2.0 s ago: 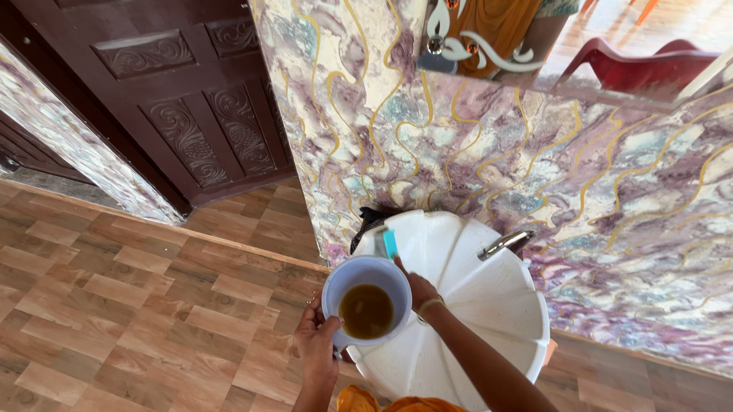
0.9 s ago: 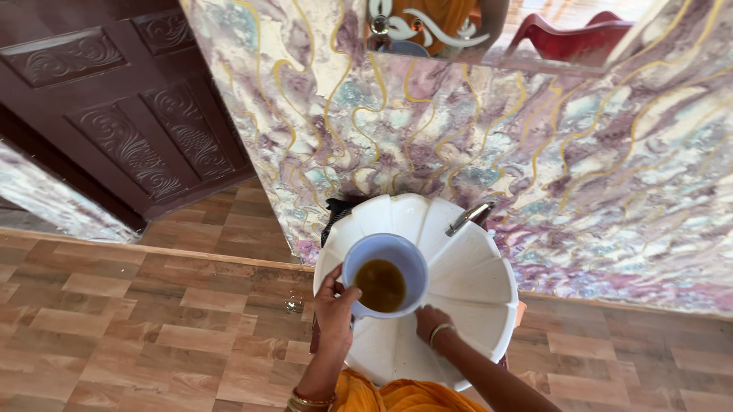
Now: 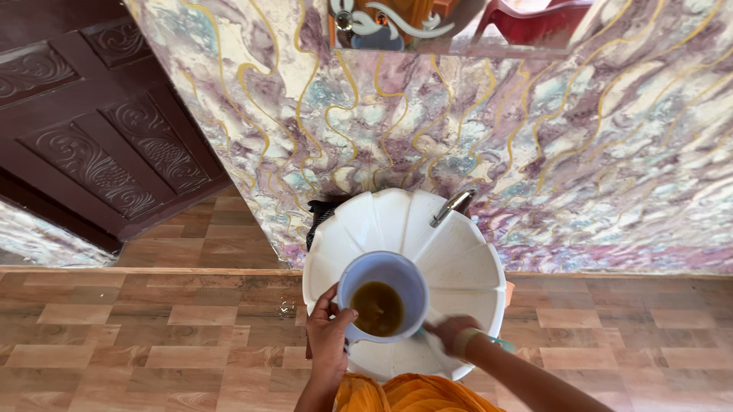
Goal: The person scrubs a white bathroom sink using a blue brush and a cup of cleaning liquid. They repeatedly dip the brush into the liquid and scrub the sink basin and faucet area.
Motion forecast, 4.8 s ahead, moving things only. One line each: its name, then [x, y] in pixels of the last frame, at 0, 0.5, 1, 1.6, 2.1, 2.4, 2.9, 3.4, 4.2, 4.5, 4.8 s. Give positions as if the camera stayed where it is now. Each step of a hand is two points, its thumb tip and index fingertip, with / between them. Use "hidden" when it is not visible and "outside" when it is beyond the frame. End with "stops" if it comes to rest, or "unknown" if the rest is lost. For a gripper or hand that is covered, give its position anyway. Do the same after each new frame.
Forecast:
light blue plastic mug: [383, 296] [386, 304] [383, 302] [380, 302] [380, 304] [376, 308] [369, 308] [367, 301] [362, 304] stops
turquoise scrub brush: [456, 336] [468, 336] [503, 298] [484, 264] [476, 253] [429, 270] [409, 264] [414, 235] [392, 248] [392, 241] [399, 286]
left hand: [354, 314]/[341, 288] [358, 319]/[346, 295] [354, 320]/[341, 294] [353, 319]/[339, 295] [354, 322]/[340, 297] [349, 323]/[335, 299] [343, 327]/[329, 304] [341, 321]/[326, 298] [336, 325]/[320, 301] stops
right hand: [453, 345]/[427, 332] [462, 341]/[438, 334] [496, 309]/[476, 304] [475, 268]/[463, 253] [467, 255]/[450, 230] [426, 268]/[414, 248] [411, 270]/[403, 241] [399, 238]/[413, 220] [397, 257]/[389, 227] [387, 242]/[387, 214] [386, 292]/[389, 257]

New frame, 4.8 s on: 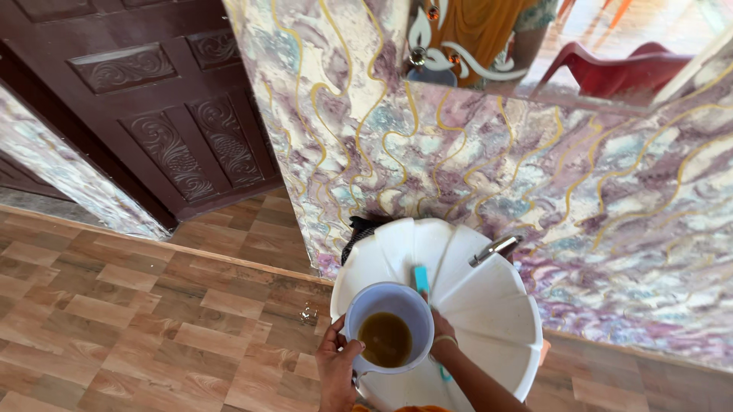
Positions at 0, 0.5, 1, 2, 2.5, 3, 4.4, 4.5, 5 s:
light blue plastic mug: [389, 327] [396, 321] [395, 324] [381, 325] [382, 319] [382, 315] [408, 326] stops
turquoise scrub brush: [431, 315] [435, 311] [433, 297] [391, 270] [383, 263] hidden [470, 357] [469, 358] [471, 349]
left hand: [362, 343]/[350, 315] [368, 335]/[357, 309] [367, 339]/[357, 312] [352, 342]/[341, 315] [355, 337]/[342, 309] [354, 331]/[341, 304] [379, 338]/[369, 307] stops
right hand: [416, 318]/[425, 283] [426, 326]/[429, 293] [434, 305]/[434, 272] [390, 288]/[390, 257] [389, 316]/[390, 304] [417, 335]/[414, 334] [449, 358]/[449, 358] [439, 350]/[440, 351] [446, 346]/[449, 345]

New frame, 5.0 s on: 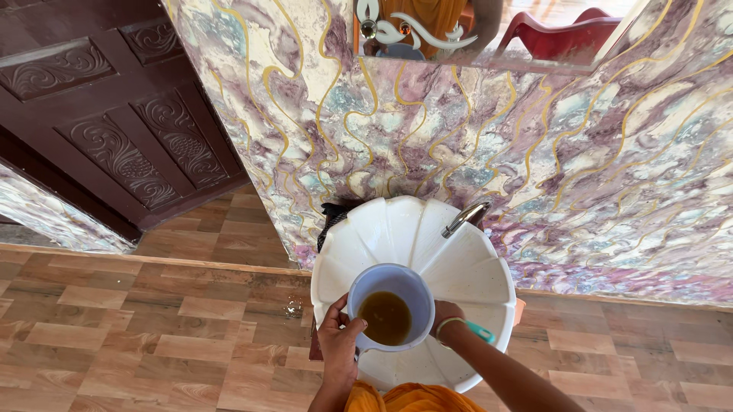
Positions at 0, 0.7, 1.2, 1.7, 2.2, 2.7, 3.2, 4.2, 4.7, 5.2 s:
light blue plastic mug: [392, 307] [397, 306] [397, 308] [397, 310] [396, 309] [386, 309] [375, 308] [372, 308] [369, 304] [365, 306]
turquoise scrub brush: [454, 319] [460, 308] [456, 319] [449, 306] [445, 288] [421, 286] [422, 249] [424, 237] [415, 235] [406, 287]
left hand: [364, 322]/[352, 296] [370, 320]/[358, 294] [371, 322]/[358, 296] [372, 322]/[359, 297] [369, 323]/[356, 297] [359, 324]/[346, 299] [348, 325]/[335, 302] [346, 327]/[332, 303] [344, 324]/[329, 299] [339, 326]/[325, 301]
right hand: [429, 320]/[433, 319] [433, 308]/[436, 307] [434, 316]/[436, 311] [431, 300]/[440, 298] [439, 285]/[429, 260] [407, 286]/[422, 254] [416, 248]/[426, 218] [416, 236]/[420, 209] [408, 238]/[418, 207] [392, 301]/[397, 263]

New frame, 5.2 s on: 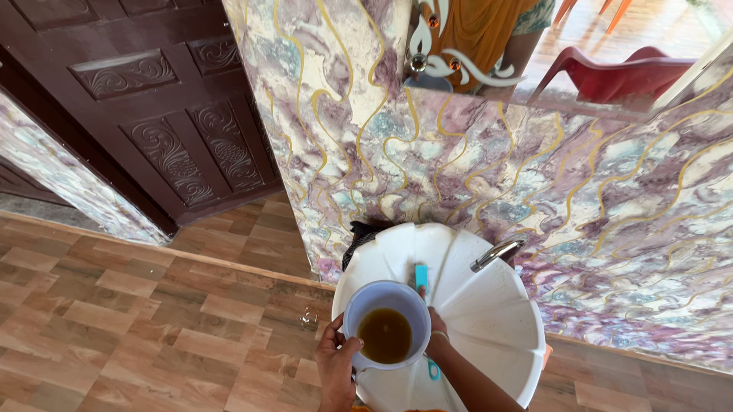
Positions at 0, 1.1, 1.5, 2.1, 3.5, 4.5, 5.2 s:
light blue plastic mug: [387, 325] [376, 331] [372, 331] [369, 322] [397, 330] [408, 327] [415, 329]
turquoise scrub brush: [428, 311] [417, 311] [391, 268] [372, 266] [450, 390] [481, 361] [532, 345]
left hand: [360, 342]/[348, 315] [348, 348]/[336, 321] [345, 348]/[333, 322] [339, 345]/[326, 318] [368, 343]/[356, 315] [381, 338]/[369, 311] [388, 341]/[378, 314]
right hand: [413, 324]/[422, 285] [400, 313]/[409, 284] [391, 277]/[386, 247] [387, 322]/[382, 313] [447, 390]/[418, 361] [469, 362]/[452, 343] [515, 338]/[504, 325]

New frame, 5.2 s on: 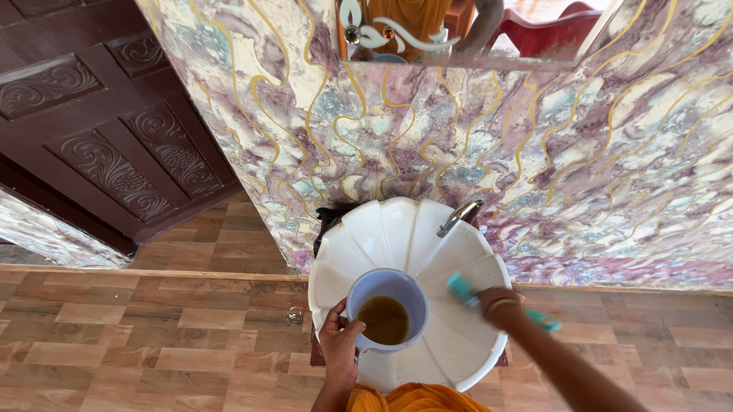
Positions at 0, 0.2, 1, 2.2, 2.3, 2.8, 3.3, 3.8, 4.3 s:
light blue plastic mug: [387, 309] [389, 308] [389, 308] [375, 303] [372, 306] [368, 300] [368, 297] [361, 296] [356, 300]
turquoise scrub brush: [499, 304] [488, 312] [446, 291] [423, 237] [422, 242] [405, 241] [408, 245] [405, 282] [403, 302]
left hand: [362, 325]/[350, 301] [363, 322]/[351, 298] [365, 322]/[353, 299] [352, 319]/[337, 297] [349, 322]/[334, 300] [346, 319]/[330, 296] [346, 317]/[330, 294] [336, 317]/[322, 296] [333, 321]/[318, 299]
right hand: [483, 301]/[473, 290] [470, 311]/[465, 302] [443, 286]/[426, 266] [416, 238]/[421, 209] [414, 236]/[420, 207] [402, 245]/[399, 212] [408, 249]/[402, 218] [399, 284]/[394, 252] [383, 300]/[382, 289]

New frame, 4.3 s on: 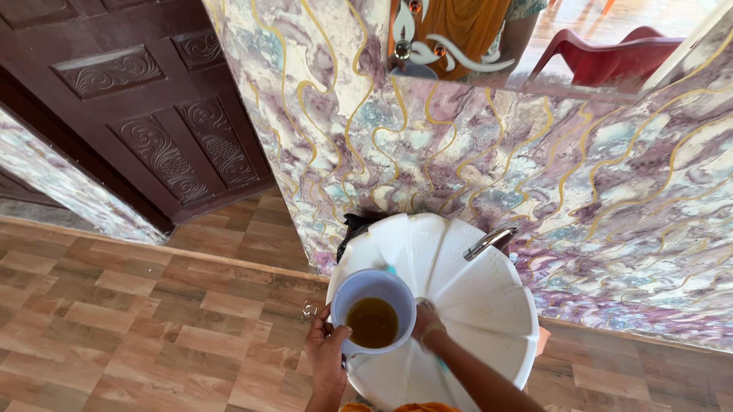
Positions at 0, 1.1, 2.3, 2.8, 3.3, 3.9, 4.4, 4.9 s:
light blue plastic mug: [373, 311] [380, 312] [390, 311] [400, 322] [401, 325] [413, 326] stops
turquoise scrub brush: [420, 318] [452, 316] [476, 323] [507, 330] [536, 337] [540, 333] [519, 305] [502, 286]
left hand: [348, 329]/[336, 304] [354, 329]/[342, 304] [365, 326]/[353, 300] [372, 334]/[363, 306] [373, 336]/[363, 308] [384, 335]/[376, 307] stops
right hand: [400, 313]/[400, 302] [444, 319]/[446, 310] [468, 335]/[447, 307] [495, 343]/[471, 314] [519, 344]/[498, 316] [527, 336]/[503, 309] [511, 304]/[499, 277] [490, 287]/[497, 285]

